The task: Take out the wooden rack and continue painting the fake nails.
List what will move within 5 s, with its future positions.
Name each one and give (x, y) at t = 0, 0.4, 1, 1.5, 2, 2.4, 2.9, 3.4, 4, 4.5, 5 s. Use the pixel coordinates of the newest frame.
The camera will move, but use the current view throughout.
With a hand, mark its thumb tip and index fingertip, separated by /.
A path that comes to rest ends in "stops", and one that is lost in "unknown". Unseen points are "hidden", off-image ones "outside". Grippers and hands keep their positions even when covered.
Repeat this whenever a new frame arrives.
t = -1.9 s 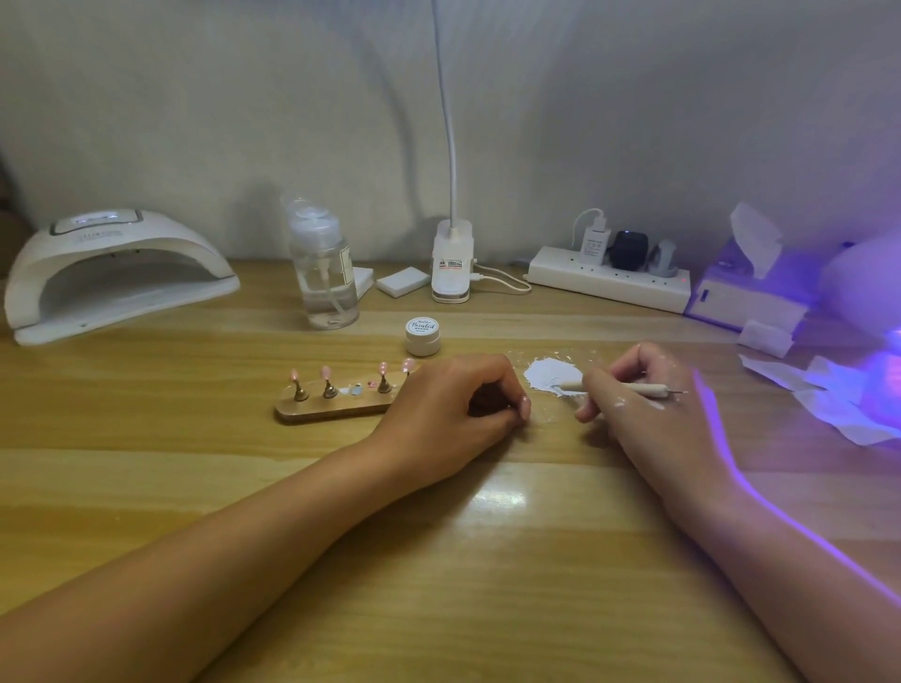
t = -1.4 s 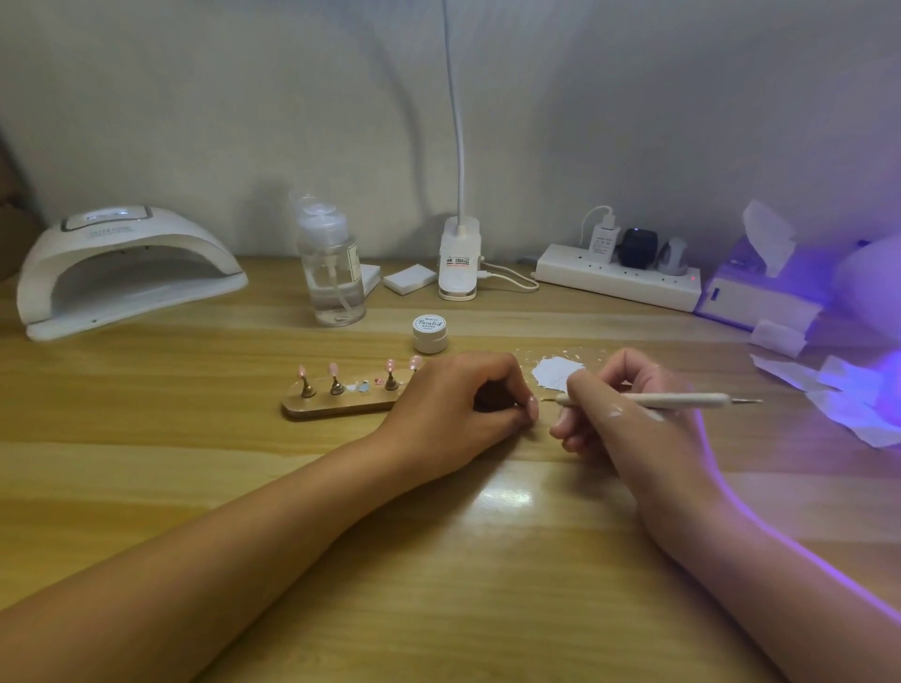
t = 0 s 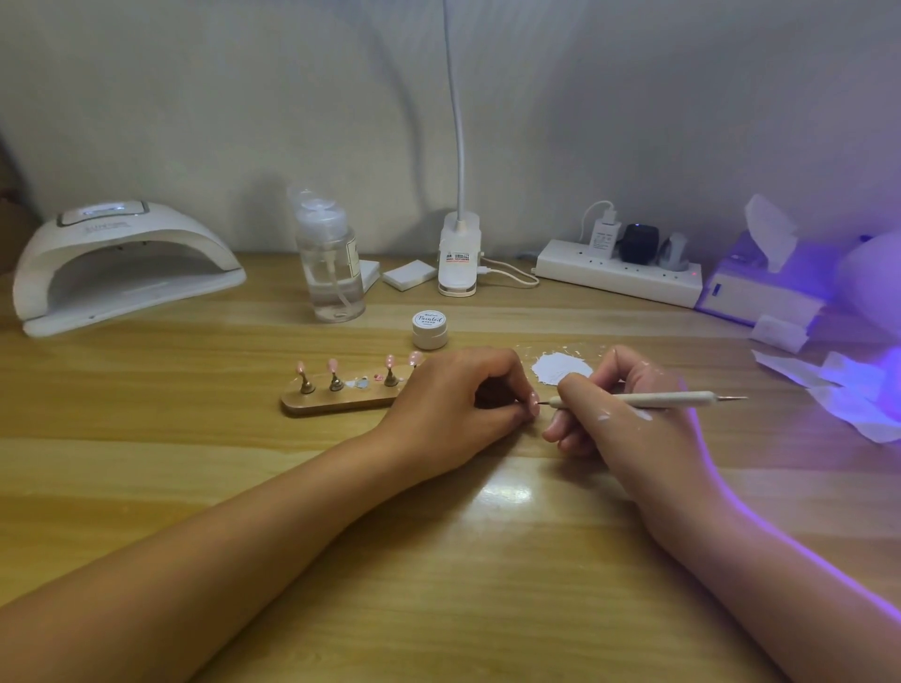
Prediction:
white nail dotting tool: (642, 400) (659, 392) (638, 387) (643, 370) (645, 400) stops
right hand: (561, 391)/(585, 400) (586, 326)/(621, 354) (595, 367)/(610, 383) (593, 328)/(598, 333) (569, 384)/(600, 399) (562, 388)/(592, 403) (567, 389)/(592, 400) (565, 380)/(589, 397) (565, 389)/(593, 402) (569, 387)/(600, 403) (570, 394)/(583, 408)

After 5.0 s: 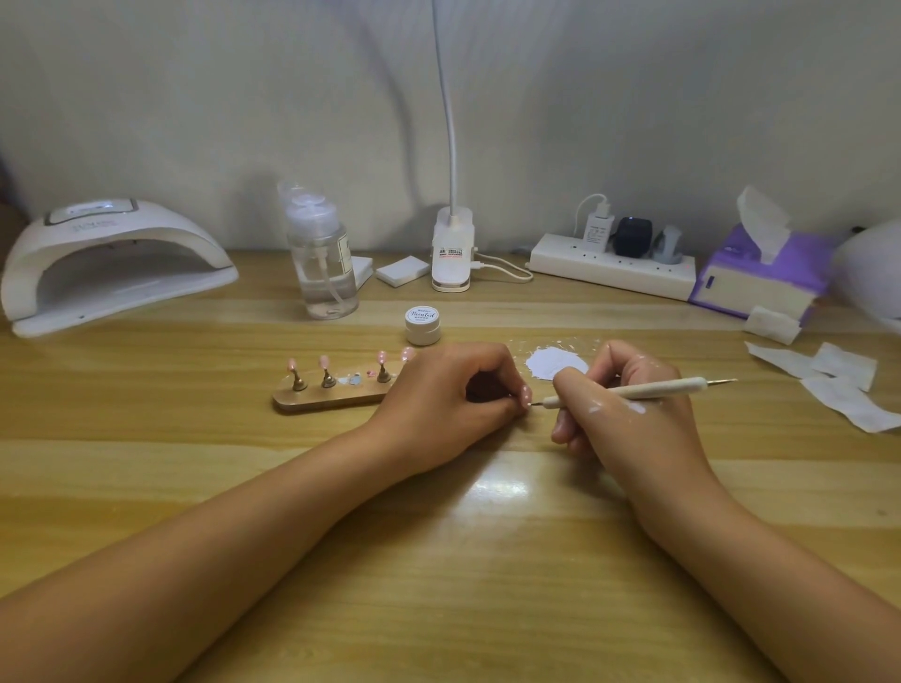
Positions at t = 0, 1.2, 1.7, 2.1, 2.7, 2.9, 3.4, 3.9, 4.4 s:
white nail dotting tool: (632, 391) (637, 390) (638, 391) (636, 392) (636, 389) (666, 386) (675, 376) (684, 379) (675, 380)
pink fake nail on metal stand: (524, 399) (524, 399) (526, 400) (525, 399) (527, 400) (525, 401) (527, 390) (338, 312) (358, 365)
left hand: (514, 404)/(523, 401) (516, 402)/(521, 400) (517, 403)/(520, 401) (517, 404)/(523, 402) (520, 402)/(525, 401) (519, 403)/(525, 401) (517, 391)/(525, 392) (347, 322)/(344, 308) (363, 383)/(361, 374)
right hand: (561, 388)/(574, 401) (565, 382)/(591, 400) (564, 384)/(591, 397) (562, 384)/(586, 401) (560, 365)/(586, 385) (592, 346)/(614, 370) (612, 334)/(625, 361) (619, 338)/(641, 366) (610, 342)/(631, 370)

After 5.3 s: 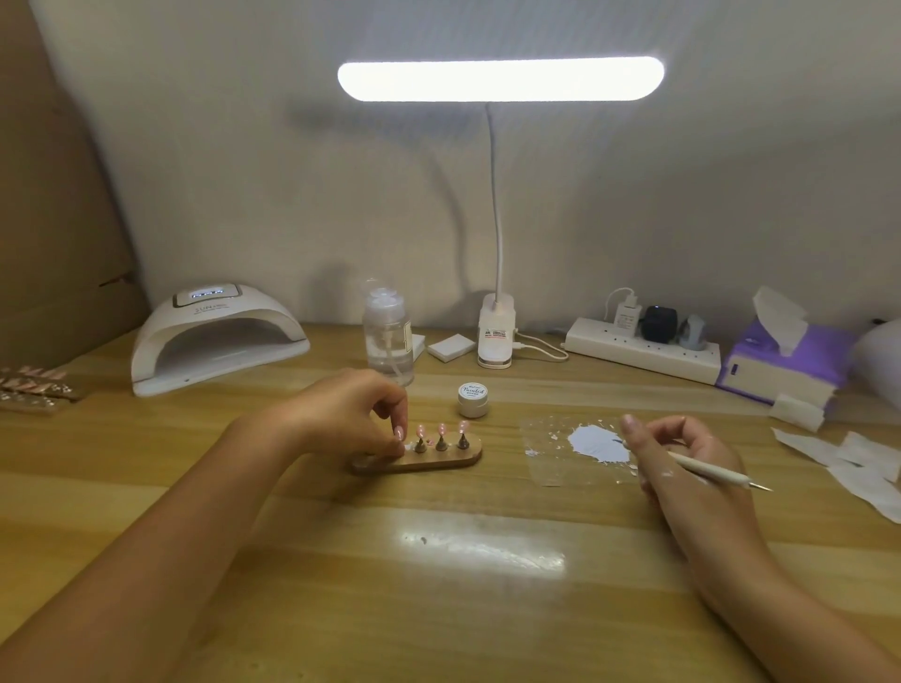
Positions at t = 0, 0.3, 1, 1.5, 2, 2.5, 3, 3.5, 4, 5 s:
white nail dotting tool: (693, 465) (694, 434) (653, 455) (660, 458) (697, 443) (708, 437) (688, 464) (683, 468) stops
pink fake nail on metal stand: (400, 438) (443, 391) (572, 470) (580, 462) (584, 460) (579, 457) (576, 462) (584, 464) stops
left hand: (401, 445)/(402, 438) (452, 402)/(450, 397) (576, 481)/(579, 476) (585, 476)/(581, 470) (589, 474)/(594, 463) (581, 470)/(587, 467) (582, 465)/(593, 465) (589, 473)/(584, 473) (574, 476)/(581, 475) (576, 477)/(578, 475)
right hand: (626, 410)/(635, 435) (653, 421)/(659, 420) (623, 434)/(639, 453) (627, 436)/(644, 457) (662, 416)/(678, 440) (684, 396)/(691, 405) (610, 418)/(621, 439) (611, 446)/(632, 458) (609, 447)/(629, 460) (605, 454)/(624, 465)

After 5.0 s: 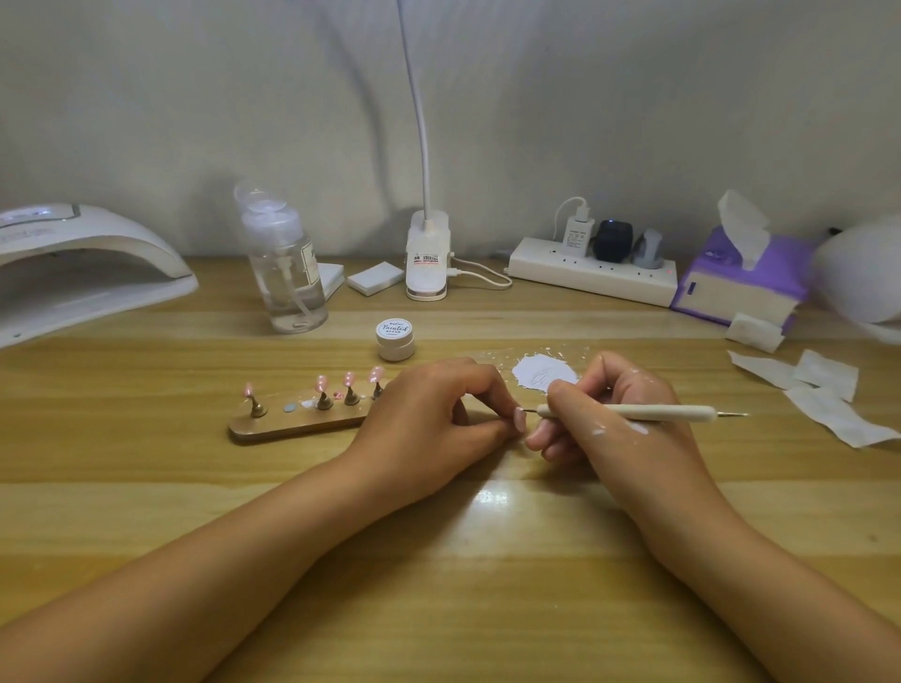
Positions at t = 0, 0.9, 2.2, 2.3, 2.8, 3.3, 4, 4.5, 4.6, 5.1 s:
white nail dotting tool: (632, 413) (635, 411) (630, 377) (644, 406) (635, 410) (633, 410) (626, 384) (638, 374) (645, 391) (629, 414)
right hand: (546, 397)/(569, 409) (549, 393)/(574, 408) (581, 337)/(584, 341) (553, 357)/(572, 373) (547, 393)/(579, 407) (551, 392)/(578, 405) (584, 367)/(602, 375) (600, 327)/(602, 335) (565, 342)/(576, 361) (546, 402)/(556, 413)

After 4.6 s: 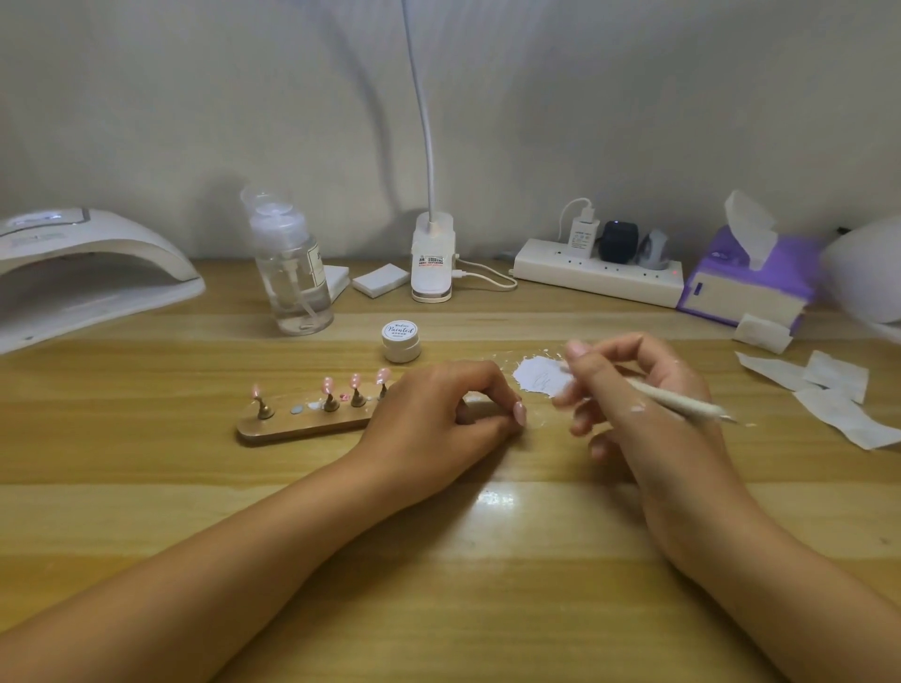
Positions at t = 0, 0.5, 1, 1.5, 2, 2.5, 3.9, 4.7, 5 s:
white nail dotting tool: (653, 393) (637, 416) (636, 417) (636, 417) (655, 404) (620, 386) (637, 413) stops
right hand: (571, 344)/(583, 362) (552, 404)/(563, 415) (550, 405)/(563, 416) (551, 405)/(554, 414) (568, 351)/(598, 374) (571, 365)/(593, 378) (563, 402)/(584, 413) stops

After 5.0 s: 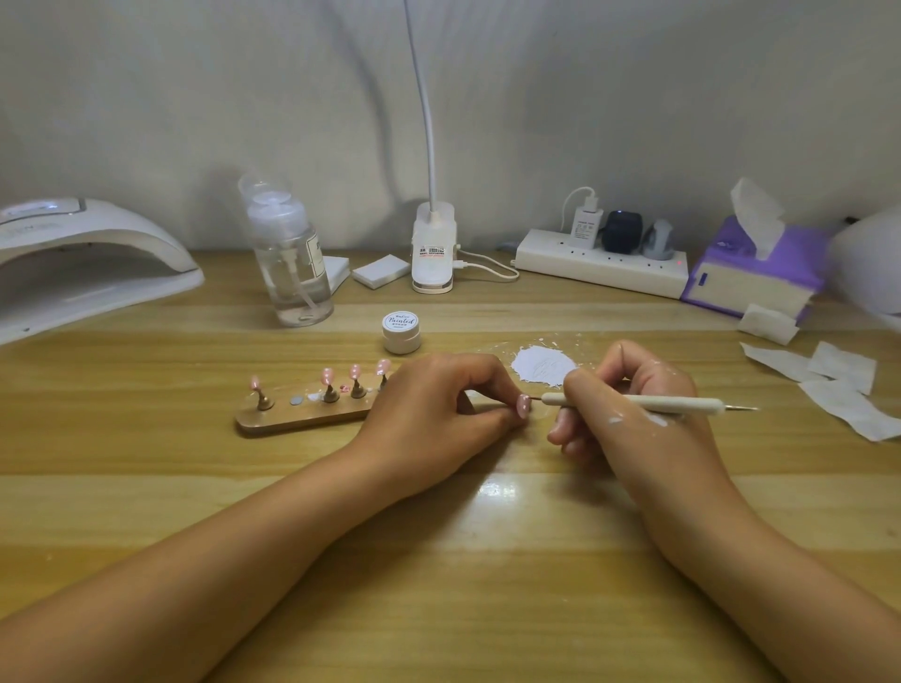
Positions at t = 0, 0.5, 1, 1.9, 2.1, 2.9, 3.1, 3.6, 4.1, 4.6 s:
white nail dotting tool: (641, 403) (643, 404) (645, 403) (656, 383) (645, 381) (620, 381) (621, 380) (610, 386) (610, 387) (621, 381)
left hand: (525, 410)/(522, 416) (525, 411)/(521, 412) (527, 410)/(520, 414) (519, 411)/(521, 414) (518, 404)/(520, 410) (517, 407)/(519, 409) (517, 408)/(519, 410) (523, 404)/(520, 407) (522, 403)/(522, 405) (514, 395)/(518, 397)
right hand: (566, 390)/(588, 397) (566, 394)/(588, 403) (570, 398)/(596, 414) (582, 344)/(606, 367) (583, 340)/(601, 375) (586, 350)/(584, 377) (588, 345)/(587, 376) (569, 358)/(591, 377) (567, 362)/(587, 379) (584, 354)/(600, 373)

